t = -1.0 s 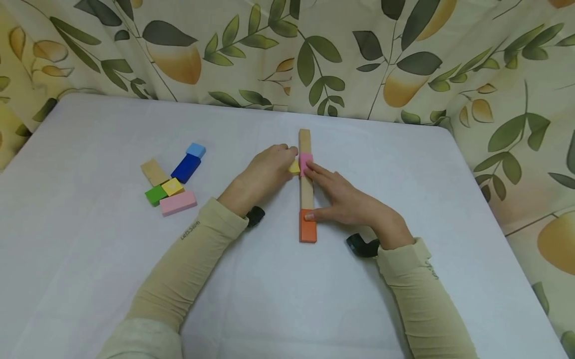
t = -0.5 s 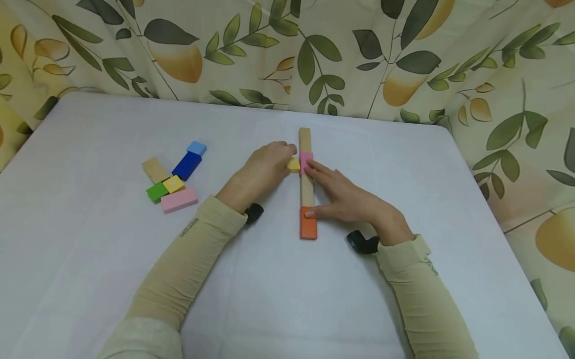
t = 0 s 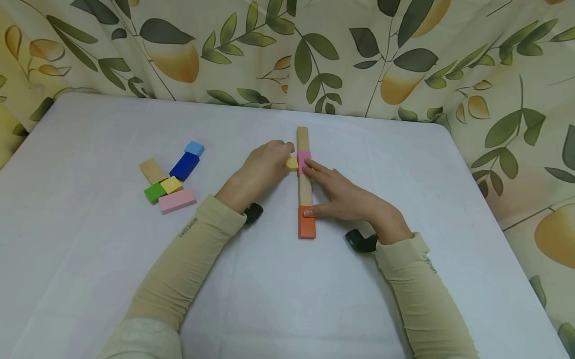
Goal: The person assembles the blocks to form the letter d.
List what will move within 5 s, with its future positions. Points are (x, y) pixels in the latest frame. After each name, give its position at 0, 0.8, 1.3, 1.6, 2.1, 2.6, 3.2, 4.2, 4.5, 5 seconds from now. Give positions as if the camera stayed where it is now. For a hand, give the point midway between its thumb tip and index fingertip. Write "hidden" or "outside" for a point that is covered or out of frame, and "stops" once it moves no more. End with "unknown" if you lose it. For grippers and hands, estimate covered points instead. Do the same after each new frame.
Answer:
light blue square block: (194, 149) (194, 149) (196, 148) (198, 148) (200, 148) (204, 151) (225, 153) (265, 165) (268, 168) (278, 168)
left hand: (300, 163) (265, 157) (232, 145) (223, 146) (213, 147) (212, 148) (237, 152) (278, 165) (283, 167) (290, 169)

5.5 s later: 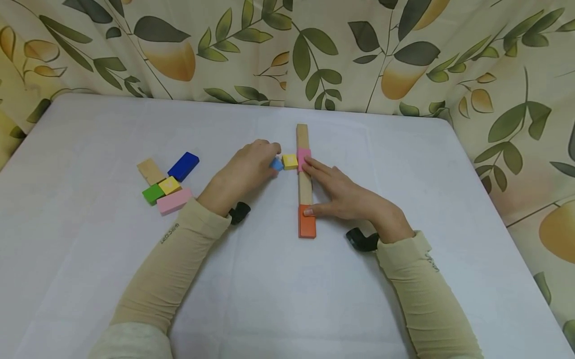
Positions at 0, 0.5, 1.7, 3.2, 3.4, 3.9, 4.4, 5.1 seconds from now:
dark blue rectangular block: (183, 166) (183, 166) (183, 166) (183, 166) (183, 166) (183, 166) (186, 165) (201, 164)
left hand: (288, 166) (290, 165) (296, 164) (226, 152) (214, 149) (200, 156) (199, 162) (214, 162)

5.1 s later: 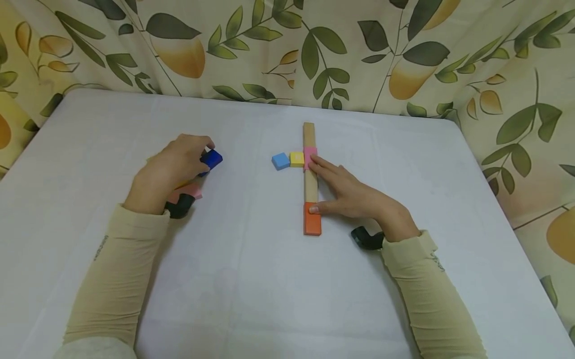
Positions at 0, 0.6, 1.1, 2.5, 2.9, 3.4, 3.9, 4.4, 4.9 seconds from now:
dark blue rectangular block: (209, 161) (230, 164) (247, 168) (268, 170) (267, 170) (266, 169) stops
left hand: (222, 159) (240, 163) (259, 168) (283, 171) (283, 170) (281, 168) (280, 165) (287, 160) (290, 159)

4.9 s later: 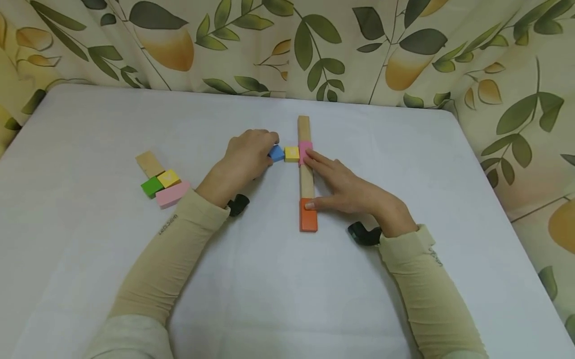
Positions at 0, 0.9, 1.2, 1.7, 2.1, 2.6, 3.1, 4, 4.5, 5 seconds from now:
plain wooden rectangular block: (150, 165) (150, 165) (150, 165) (150, 165) (150, 165) (150, 165) (150, 165) (151, 158) (152, 155) (160, 151)
left hand: (284, 155) (282, 150) (272, 141) (248, 141) (222, 141) (183, 133) (162, 140) (167, 157) (164, 164) (169, 152)

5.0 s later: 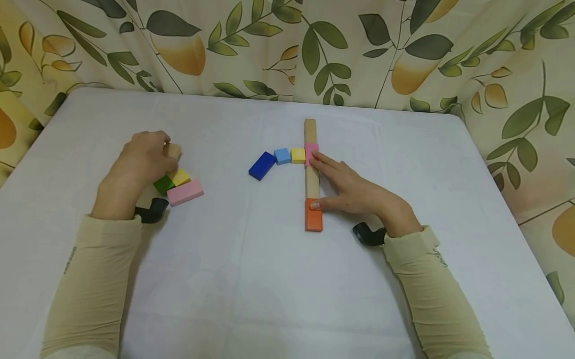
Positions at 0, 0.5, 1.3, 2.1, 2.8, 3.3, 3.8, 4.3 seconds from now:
plain wooden rectangular block: (172, 152) (191, 151) (231, 176) (241, 189) (248, 192) stops
left hand: (181, 153) (203, 151) (243, 172) (252, 191) (259, 193) stops

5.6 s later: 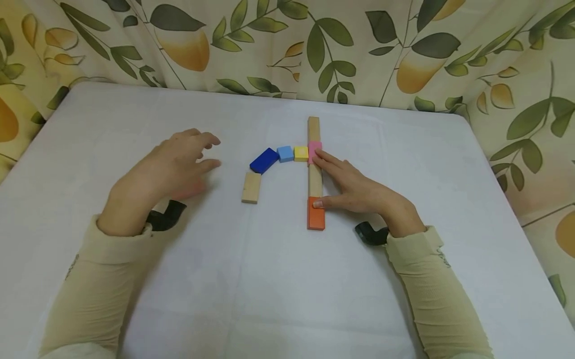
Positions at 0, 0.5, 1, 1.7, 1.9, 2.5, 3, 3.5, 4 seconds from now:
small yellow square block: (182, 174) (182, 174) (185, 172) (185, 171) (185, 169) (188, 165) (201, 168) (225, 179) (241, 196)
left hand: (231, 158) (203, 159) (198, 169) (200, 167) (199, 167) (206, 166) (218, 169) (240, 180) (255, 198)

